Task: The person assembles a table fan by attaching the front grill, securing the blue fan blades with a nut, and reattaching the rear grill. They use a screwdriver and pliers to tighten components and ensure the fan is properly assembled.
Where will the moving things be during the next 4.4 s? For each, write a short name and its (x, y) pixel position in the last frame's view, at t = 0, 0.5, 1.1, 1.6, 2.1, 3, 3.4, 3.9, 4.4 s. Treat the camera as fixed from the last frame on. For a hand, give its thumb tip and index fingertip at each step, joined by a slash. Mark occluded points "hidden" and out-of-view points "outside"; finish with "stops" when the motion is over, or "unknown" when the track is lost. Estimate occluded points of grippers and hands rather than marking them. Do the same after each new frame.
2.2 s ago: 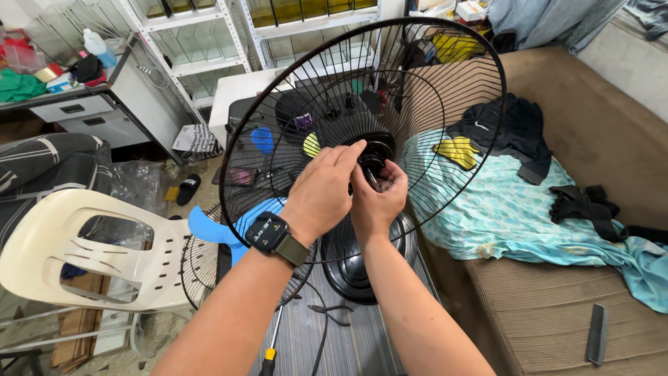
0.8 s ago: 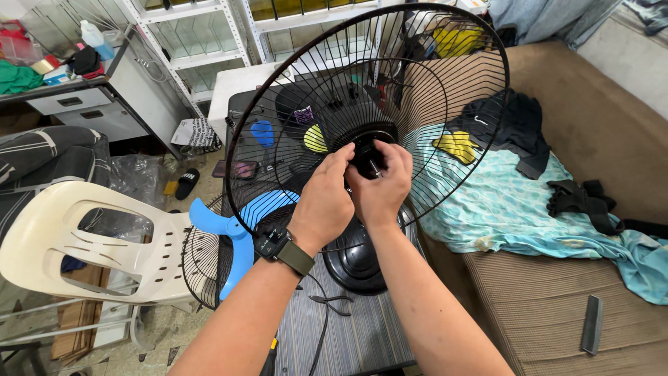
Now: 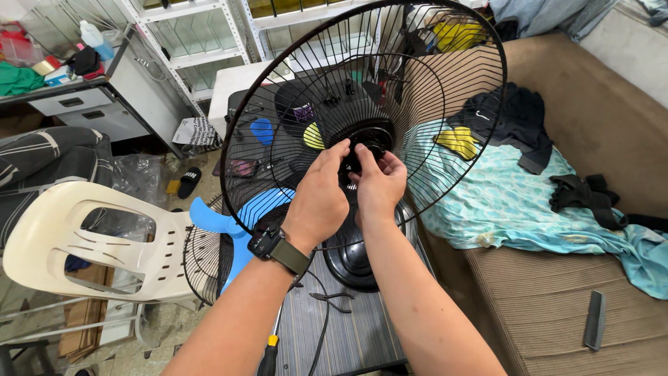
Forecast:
black plastic ring nut: (361, 159) (360, 161) (363, 163) (360, 162) (361, 162) (363, 162) (364, 162) (365, 163) (347, 195)
left hand: (332, 185)/(344, 142) (337, 181)/(349, 142) (334, 183)/(348, 140) (338, 184)/(348, 141) (336, 187)/(348, 140) (335, 188)/(349, 143) (337, 188)/(350, 142) (340, 190)/(350, 145) (340, 220)/(337, 199)
right hand: (361, 147)/(380, 150) (356, 171)/(368, 144) (362, 147)/(388, 149) (359, 172)/(368, 142) (375, 149)/(373, 155) (368, 160)/(397, 156) (376, 146)/(369, 152) (353, 165)/(374, 147) (345, 200)/(361, 179)

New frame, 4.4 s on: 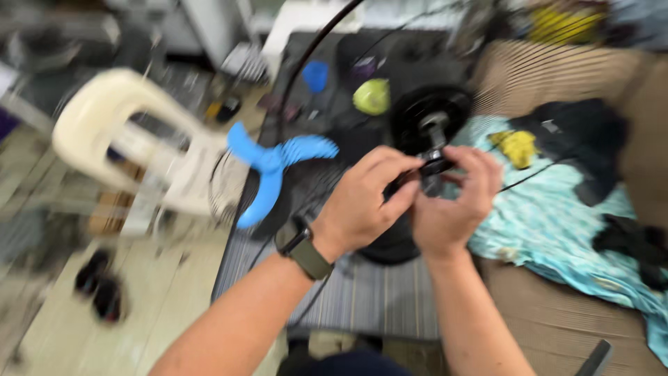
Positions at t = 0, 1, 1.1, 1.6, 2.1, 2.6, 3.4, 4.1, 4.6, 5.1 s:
black rear wire fan grill: (438, 89) (438, 89) (438, 89) (438, 89) (438, 89) (438, 89) (438, 89) (435, 105) (442, 110) (447, 123)
black plastic ring nut: (433, 164) (249, 270) (250, 270) (252, 266) (267, 260) (243, 266) stops
left hand: (409, 188)/(413, 165) (225, 274)/(226, 271) (227, 273)/(227, 269) (231, 269)/(230, 265) (243, 262)/(241, 253) (302, 263)/(299, 249) (281, 182)/(264, 163) (273, 127)/(295, 118) (267, 135)/(290, 124) (258, 156)/(282, 143)
right hand: (415, 169)/(444, 152) (228, 274)/(232, 247) (228, 274)/(232, 247) (229, 269)/(233, 245) (248, 261)/(252, 240) (318, 258)/(324, 247) (588, 165)/(605, 163) (587, 143)/(583, 140) (604, 150)/(600, 148) (618, 172)/(613, 170)

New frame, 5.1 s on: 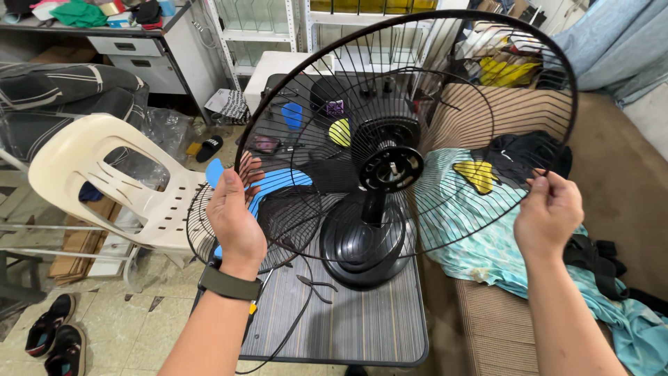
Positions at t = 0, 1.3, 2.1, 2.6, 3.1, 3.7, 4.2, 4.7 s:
black rear wire fan grill: (402, 143) (197, 183) (224, 171) (251, 192) (252, 198) (246, 192) stops
left hand: (228, 172)/(251, 162) outside (96, 176)/(98, 176) (163, 173)/(165, 174) (169, 178)/(171, 178) (167, 177)/(166, 181) (198, 228)/(193, 225) (259, 315)/(251, 301)
right hand: (541, 176)/(537, 175) (333, 180)/(335, 182) (310, 150)/(315, 151) (318, 165)/(323, 168) (319, 173)/(324, 175) (309, 168)/(322, 167) (260, 205)/(264, 200) (282, 282)/(286, 281)

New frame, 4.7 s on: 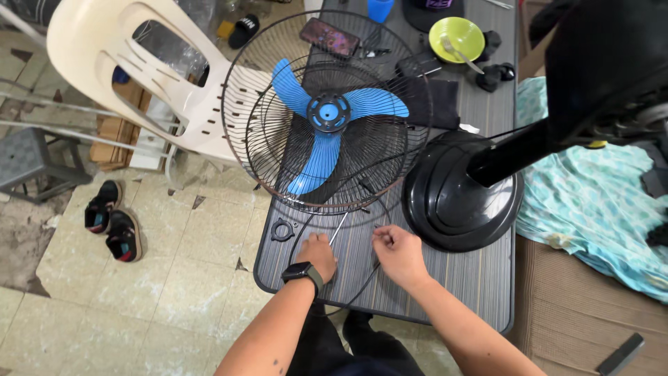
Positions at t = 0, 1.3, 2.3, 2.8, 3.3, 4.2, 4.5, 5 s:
yellow and black screwdriver: (327, 249) (547, 243) (471, 262) (450, 263) (449, 261) (451, 234) stops
left hand: (334, 260)/(323, 242) (582, 268)/(580, 228) (458, 208)/(450, 199) (409, 224)/(400, 225) (408, 224)/(398, 231) (647, 8)/outside (647, 20)/outside (660, 11)/outside
right hand: (375, 239)/(378, 236) (553, 293)/(542, 256) (475, 281)/(479, 272) (466, 277)/(470, 263) (459, 278)/(462, 262) outside outside outside

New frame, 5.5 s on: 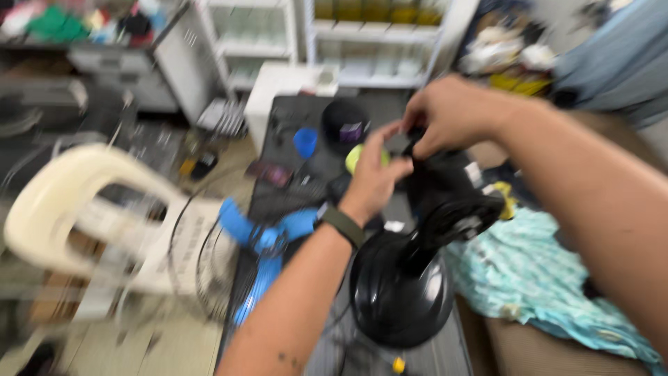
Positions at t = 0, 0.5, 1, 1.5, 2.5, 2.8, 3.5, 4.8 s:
small black fan knob: (414, 134) (259, 229) (256, 271) (262, 281) stops
left hand: (411, 164)/(402, 123) (253, 233)/(256, 232) (241, 273)/(242, 272) (243, 263)/(243, 262) (466, 170)/(439, 115) (468, 168)/(436, 116) (466, 169)/(449, 121) (460, 166)/(450, 124)
right hand: (419, 152)/(410, 125) (262, 240)/(250, 223) (251, 280)/(247, 265) (261, 271)/(251, 253) (445, 145)/(452, 133) (440, 141)/(454, 144) (444, 135)/(453, 141) (443, 134)/(449, 137)

